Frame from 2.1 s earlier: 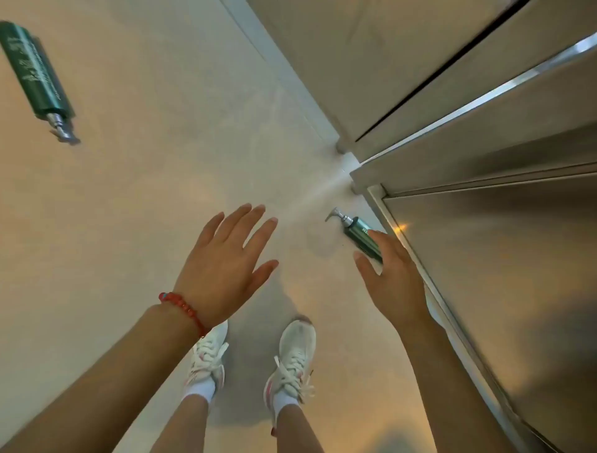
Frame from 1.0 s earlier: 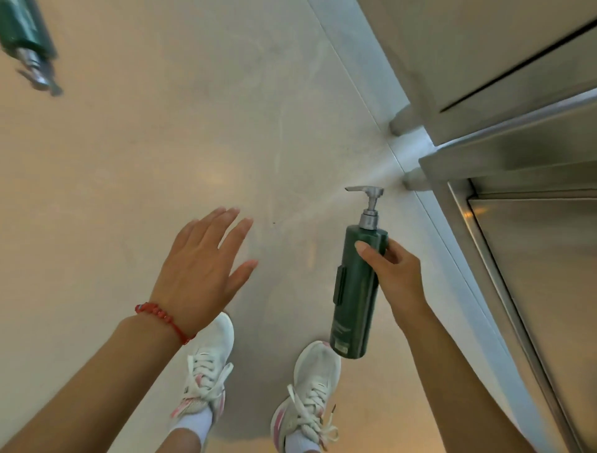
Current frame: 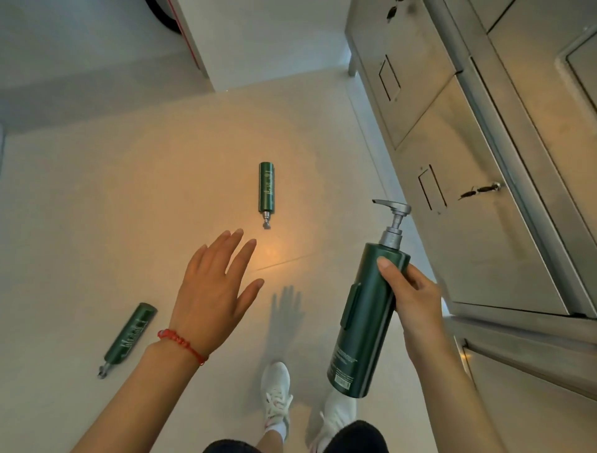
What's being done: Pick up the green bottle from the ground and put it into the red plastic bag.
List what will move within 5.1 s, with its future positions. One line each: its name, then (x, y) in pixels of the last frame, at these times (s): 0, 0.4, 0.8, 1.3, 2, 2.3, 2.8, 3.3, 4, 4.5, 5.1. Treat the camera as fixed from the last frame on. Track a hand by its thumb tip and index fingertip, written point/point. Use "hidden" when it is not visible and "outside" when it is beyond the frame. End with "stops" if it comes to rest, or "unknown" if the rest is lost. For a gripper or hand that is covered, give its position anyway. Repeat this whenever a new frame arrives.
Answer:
green pump bottle: (368, 316) (363, 233) (354, 189) (294, 191) (237, 236) (225, 227) (215, 233) (208, 231) outside hidden hidden
green pump bottle: (267, 189) (267, 189) (267, 189) (267, 189) (267, 189) (267, 189) (267, 190) (253, 193) (135, 220) outside hidden
left hand: (261, 273)/(248, 246) (260, 192)/(248, 179) (297, 129)/(286, 127) (265, 126)/(275, 121) (267, 173)/(279, 173) (267, 179)/(280, 179) (258, 204)/(275, 208) (263, 208)/(267, 205) (192, 277)/(187, 272) outside unknown
right hand: (379, 257)/(379, 257) (370, 190)/(371, 187) (365, 159)/(368, 156) (329, 177)/(328, 178) (276, 242)/(274, 242) (252, 240)/(250, 238) (234, 245)/(234, 245) (231, 245)/(232, 246) (47, 424)/(53, 414) unknown

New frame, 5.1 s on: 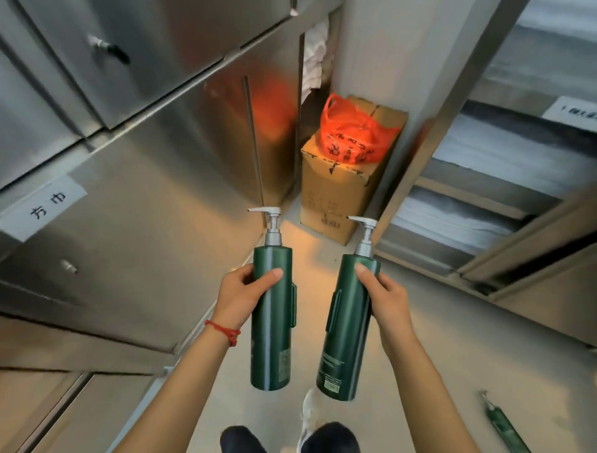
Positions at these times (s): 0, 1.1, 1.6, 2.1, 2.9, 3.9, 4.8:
green pump bottle: (348, 322) (375, 120) (380, 100) (376, 114) (372, 118) stops
green pump bottle: (271, 313) (337, 102) (355, 93) (356, 110) stops
left hand: (281, 270)/(278, 268) (348, 81)/(348, 70) (364, 80)/(360, 70) (362, 103)/(358, 94) (359, 107)/(356, 98) (356, 96)/(350, 96) (356, 143)/(351, 149)
right hand: (354, 266)/(351, 272) (383, 78)/(385, 77) (381, 71)/(392, 68) (371, 98)/(385, 94) (366, 105)/(379, 95) (371, 105)/(381, 102) (382, 163)/(394, 166)

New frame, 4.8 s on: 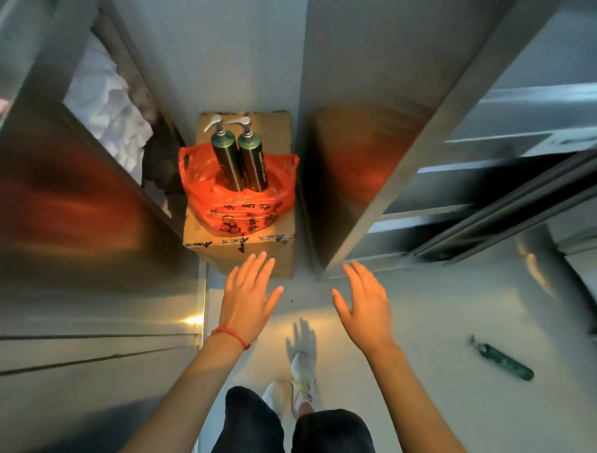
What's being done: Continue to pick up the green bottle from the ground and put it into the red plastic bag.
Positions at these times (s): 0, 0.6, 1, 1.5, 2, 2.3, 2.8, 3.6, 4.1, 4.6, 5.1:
green hand wash pump bottle: (506, 361) (506, 361) (506, 361) (506, 361) (506, 361) (506, 361) (506, 363) (569, 380) outside outside outside
left hand: (280, 277)/(271, 265) (452, 369)/(443, 334) outside/(594, 421) outside outside (542, 343)/(530, 329) (483, 343)/(474, 333) (562, 346)/(548, 334) outside outside outside
right hand: (335, 289)/(344, 268) (510, 428)/(520, 409) outside outside outside (555, 367)/(559, 362) (489, 359)/(491, 346) (580, 370)/(585, 367) outside outside outside

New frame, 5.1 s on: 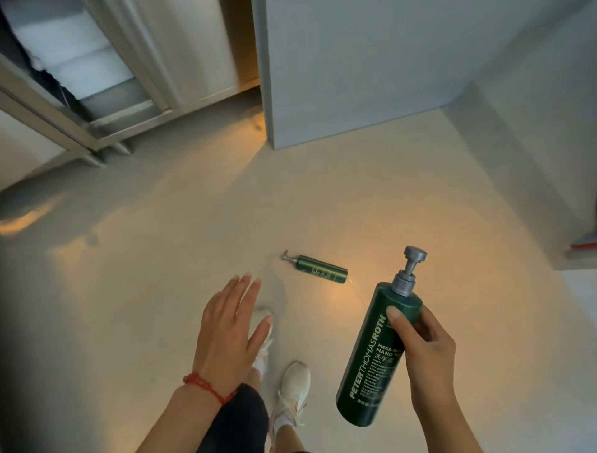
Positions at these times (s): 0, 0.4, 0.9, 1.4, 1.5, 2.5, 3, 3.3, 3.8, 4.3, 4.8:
green hand wash pump bottle: (379, 350) (370, 267) (343, 219) (338, 224) (339, 228) (329, 183) (266, 127) (168, 103) outside hidden hidden
green pump bottle: (320, 269) (320, 269) (320, 269) (320, 269) (320, 269) (294, 221) (215, 182) (91, 189) outside hidden hidden
left hand: (269, 308)/(257, 281) (296, 241)/(284, 230) (297, 221)/(285, 223) (303, 253)/(291, 261) (304, 254)/(293, 266) (277, 192)/(270, 192) (173, 124)/(162, 118) outside outside unknown
right hand: (385, 311)/(389, 294) (372, 240)/(376, 223) (334, 200)/(334, 188) (326, 212)/(323, 207) (327, 216)/(324, 212) (311, 163)/(308, 157) (229, 73)/(226, 73) outside/(82, 5) unknown

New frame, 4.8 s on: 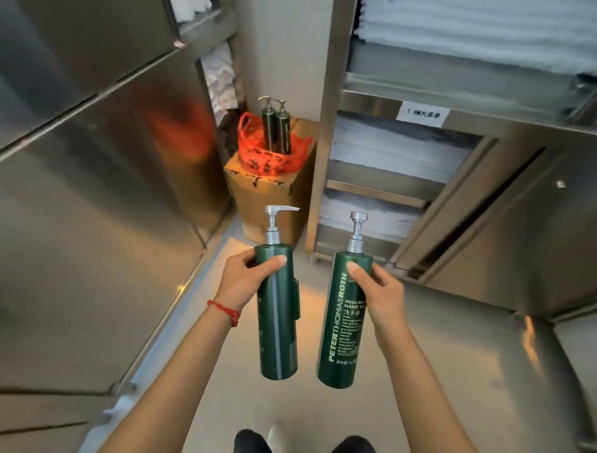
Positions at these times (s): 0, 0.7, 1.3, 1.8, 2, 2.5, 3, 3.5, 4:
green hand wash pump bottle: (344, 316) (292, 142) (263, 82) (274, 79) (277, 81) (276, 90) (276, 102) (273, 104) (271, 104)
green pump bottle: (276, 308) (255, 148) (237, 86) (250, 86) (253, 83) (258, 101) (259, 113) (260, 116) (259, 118)
left hand: (285, 256)/(282, 252) (259, 139)/(254, 134) (250, 95)/(246, 82) (258, 97)/(253, 88) (262, 96)/(256, 86) (265, 113)/(261, 104) (265, 126)/(263, 117) stops
right hand: (345, 266)/(349, 259) (292, 135)/(294, 133) (273, 92)/(284, 85) (278, 95)/(292, 91) (279, 100)/(294, 95) (278, 111)/(293, 108) (274, 127)/(287, 120) (271, 129)/(284, 121) (269, 129)/(281, 122)

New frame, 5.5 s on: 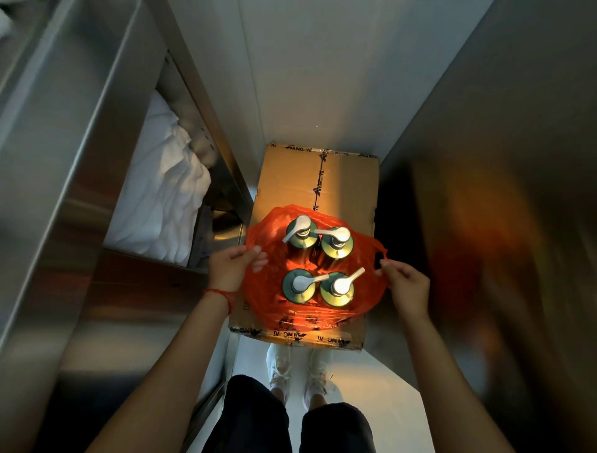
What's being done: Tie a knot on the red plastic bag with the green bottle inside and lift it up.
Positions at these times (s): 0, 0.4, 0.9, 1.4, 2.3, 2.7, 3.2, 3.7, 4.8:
left hand: (260, 249)/(262, 249) (259, 239)/(268, 237) (267, 222)/(279, 212) (307, 214)/(305, 201) (344, 228)/(346, 228) (343, 212)/(348, 222) (336, 204)/(339, 219) (326, 208)/(330, 214) (319, 211)/(323, 215)
right hand: (381, 262)/(376, 266) (412, 245)/(404, 253) (405, 239)/(400, 248) (364, 228)/(366, 221) (335, 208)/(335, 198) (352, 213)/(342, 203) (349, 210)/(348, 214) (322, 231)/(338, 218) (334, 229)/(332, 238)

